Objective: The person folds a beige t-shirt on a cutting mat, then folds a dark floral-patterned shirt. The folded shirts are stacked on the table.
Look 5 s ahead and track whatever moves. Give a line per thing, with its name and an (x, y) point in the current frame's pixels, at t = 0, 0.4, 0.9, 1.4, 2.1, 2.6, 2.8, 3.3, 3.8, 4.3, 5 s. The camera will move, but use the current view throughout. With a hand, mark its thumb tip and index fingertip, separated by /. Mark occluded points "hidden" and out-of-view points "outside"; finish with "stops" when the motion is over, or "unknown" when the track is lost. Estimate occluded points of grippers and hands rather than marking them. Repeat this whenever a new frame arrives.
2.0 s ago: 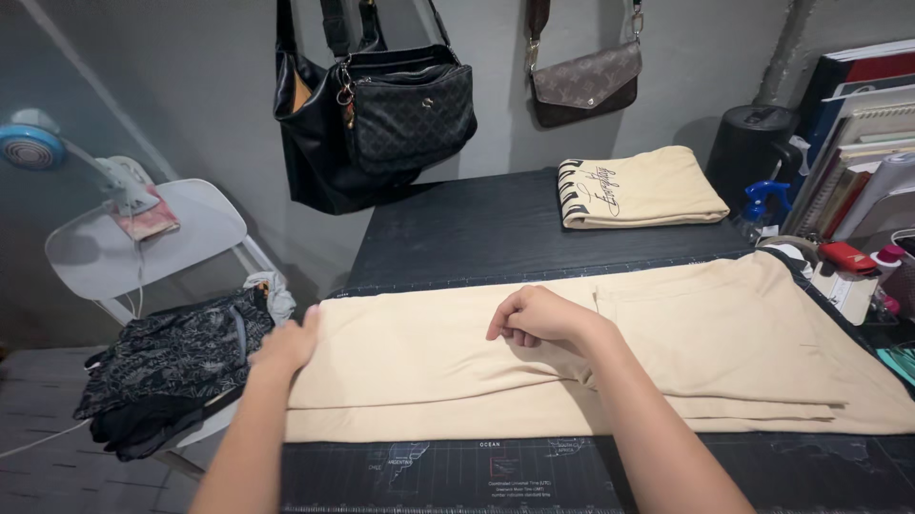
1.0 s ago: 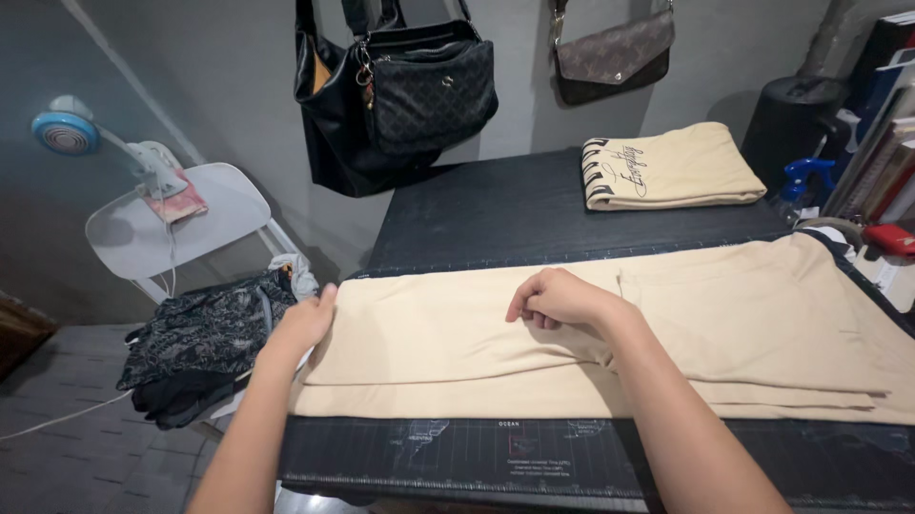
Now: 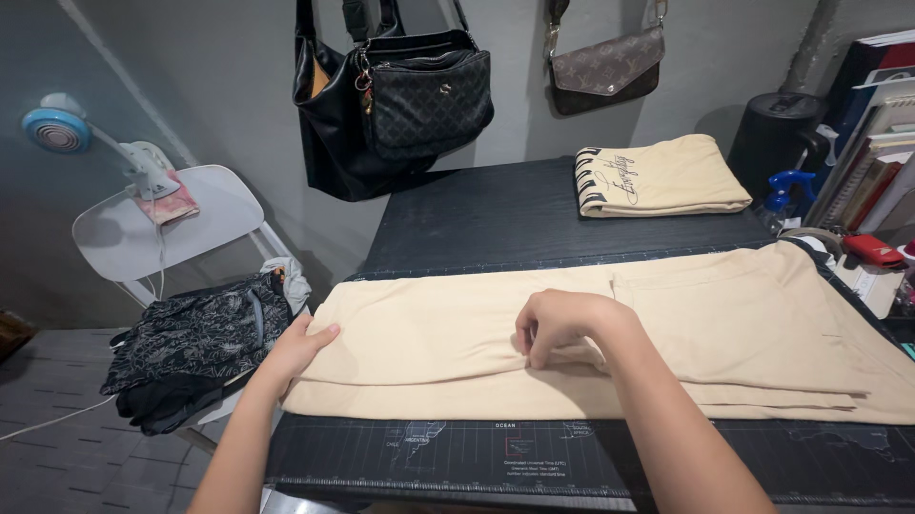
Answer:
left hand: (338, 328)/(330, 328) (335, 327)/(322, 320) (486, 337)/(484, 332) (484, 338)/(484, 336) (273, 340)/(265, 343) (461, 348)/(460, 334) (498, 369)/(493, 366) (514, 365)/(508, 363) (351, 327)/(354, 328) (336, 317)/(311, 321) (333, 318)/(309, 326)
right hand: (538, 370)/(532, 358) (557, 307)/(563, 306) (537, 344)/(536, 339) (536, 344)/(534, 338) (532, 347)/(531, 340) (529, 369)/(528, 360) (530, 367)/(529, 356) (530, 366)/(527, 357) (522, 359)/(527, 353) (564, 271)/(562, 270) (651, 298)/(643, 283)

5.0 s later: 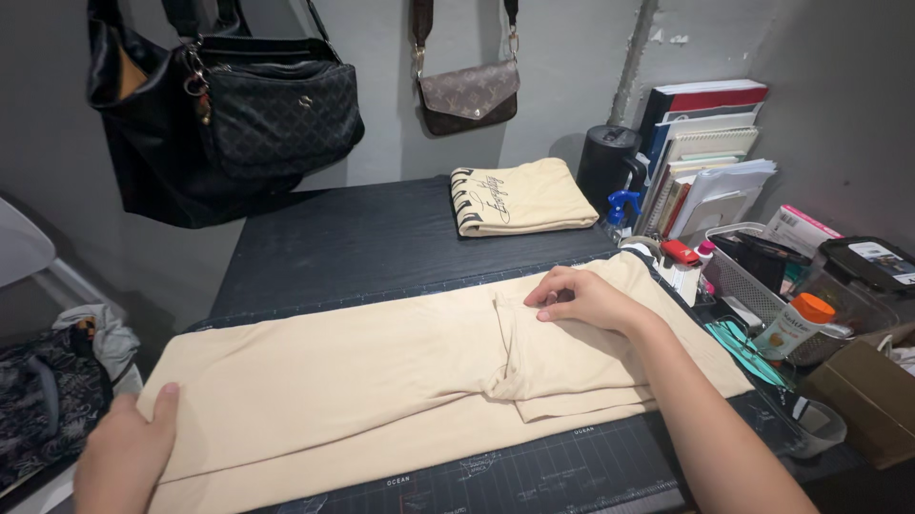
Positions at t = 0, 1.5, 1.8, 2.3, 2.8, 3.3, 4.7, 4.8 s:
beige t-shirt with dark collar: (465, 368) (484, 363) (487, 362) (491, 365) (493, 366) (490, 366) stops
left hand: (172, 389)/(136, 404) (527, 320)/(514, 307) (552, 355)/(537, 356) (543, 295)/(539, 276) (571, 310)/(572, 274) (539, 300)/(553, 276) (518, 305)/(515, 285) (518, 304)/(518, 278)
right hand: (539, 321)/(530, 306) (609, 282)/(627, 273) (615, 277)/(628, 274) (625, 275)/(620, 254) (637, 278)/(617, 263) (613, 272)/(616, 260) stops

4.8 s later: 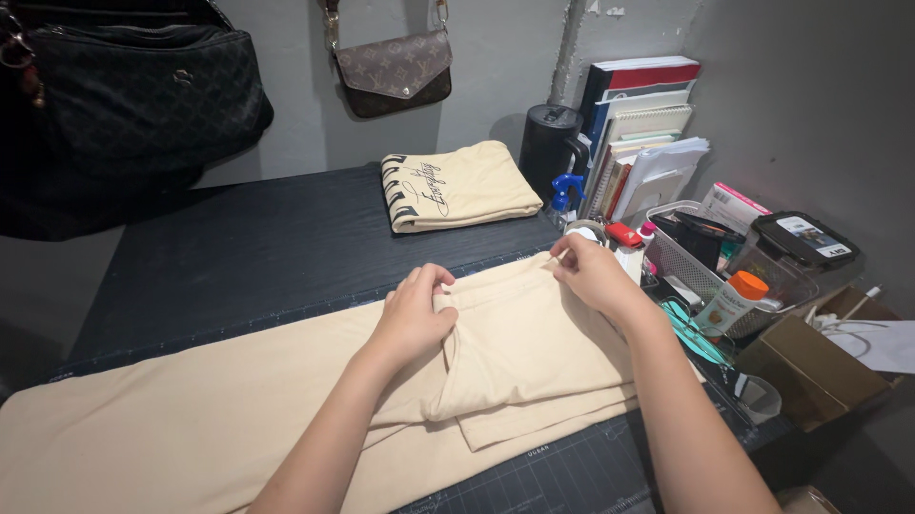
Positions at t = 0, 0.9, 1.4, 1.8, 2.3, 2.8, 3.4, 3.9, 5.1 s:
beige t-shirt with dark collar: (415, 388) (416, 383) (400, 367) (393, 364) (435, 400) (465, 400) (461, 382) (453, 388) (457, 396)
left hand: (451, 310)/(450, 280) (395, 324)/(399, 309) outside (18, 494)/outside (179, 396)/(212, 346) (377, 444)/(375, 390) (391, 494)/(368, 414) (402, 500)/(389, 446) (289, 461)/(287, 449)
right hand: (552, 272)/(555, 257) (591, 290)/(589, 296) (562, 294)/(569, 283) (560, 298)/(565, 287) (560, 302)/(564, 291) (565, 308)/(567, 300) (377, 292)/(390, 294) (365, 332)/(366, 292) (355, 318)/(354, 283)

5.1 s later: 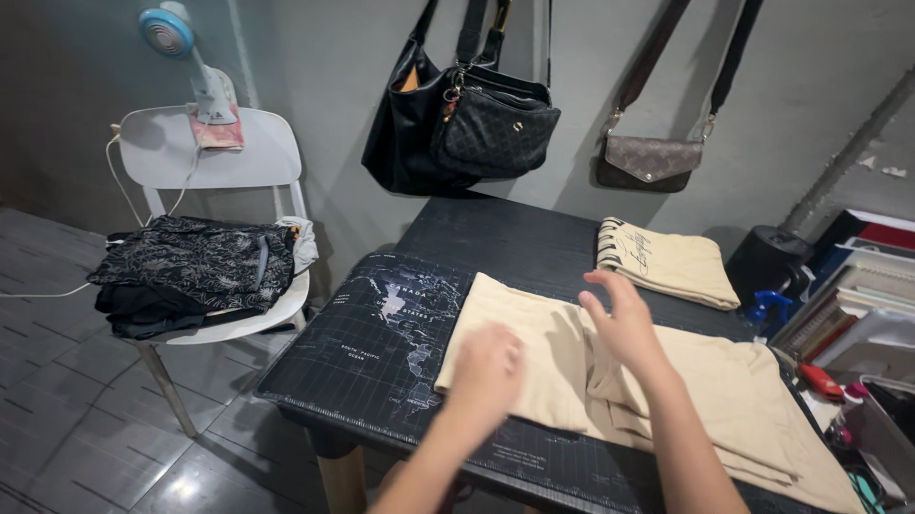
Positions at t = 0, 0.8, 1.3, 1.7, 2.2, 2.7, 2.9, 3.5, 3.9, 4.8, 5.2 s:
beige t-shirt with dark collar: (629, 383) (629, 380) (629, 382) (627, 383) (624, 382) (621, 387) (626, 384) (598, 363) (627, 373) (655, 372) (653, 376)
left hand: (518, 350)/(514, 346) (481, 338)/(462, 312) (479, 337)/(464, 306) (467, 323)/(447, 300) (473, 338)/(464, 309) (470, 342)/(461, 304) (478, 338)/(478, 303) (472, 296)/(481, 259) (553, 272)/(558, 235) (638, 378)/(617, 324) (646, 394)/(619, 334)
right hand: (584, 295)/(590, 276) (576, 329)/(612, 309) (549, 347)/(567, 297) (542, 345)/(538, 305) (549, 352)/(573, 315) (495, 340)/(525, 308) (489, 334)/(529, 307) (509, 304)/(521, 291) (629, 269)/(571, 260) (711, 346)/(714, 311) (713, 366)/(722, 331)

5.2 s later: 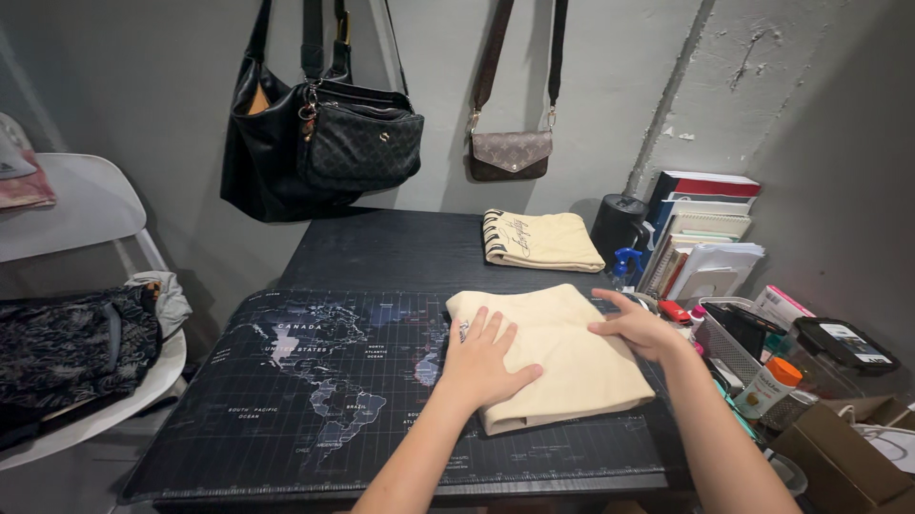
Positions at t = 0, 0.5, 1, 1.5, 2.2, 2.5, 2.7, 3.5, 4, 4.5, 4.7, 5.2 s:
left hand: (541, 373)/(510, 324) (555, 368)/(528, 322) (451, 350)/(463, 310) (479, 379)/(505, 333) (489, 406)/(510, 382) (495, 406)/(512, 382) (492, 405)/(513, 379) (566, 386)/(563, 388) (428, 283)/(428, 292) (529, 382)/(537, 361) (538, 407)/(548, 381) (538, 407)/(548, 381)
right hand: (590, 329)/(592, 296) (526, 320)/(526, 297) (570, 322)/(564, 303) (588, 327)/(580, 314) (549, 362)/(545, 354) (549, 360)/(546, 358) (586, 333)/(585, 334) (749, 423)/(766, 402) (575, 383)/(576, 379) (558, 393)/(564, 380) (564, 389)/(570, 385) (722, 464)/(714, 484)

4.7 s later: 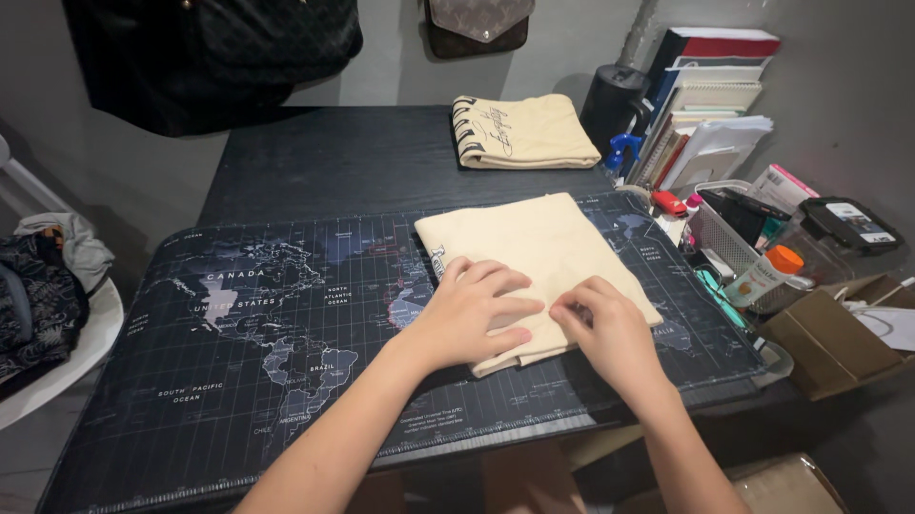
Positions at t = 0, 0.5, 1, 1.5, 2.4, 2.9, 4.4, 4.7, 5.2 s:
left hand: (526, 341)/(537, 310) (526, 341)/(537, 309) (522, 339)/(532, 306) (525, 339)/(535, 302) (526, 341)/(534, 307) (526, 342)/(534, 309) (493, 302)/(484, 261) (489, 303)/(482, 270) (490, 302)/(484, 269)
right hand: (555, 313)/(561, 308) (725, 375)/(713, 393) (636, 305)/(648, 290) (614, 283)/(623, 278) (729, 327)/(754, 307) (577, 265)/(575, 253) (558, 232)/(556, 222) (534, 238)/(530, 230) (523, 248)/(518, 242)

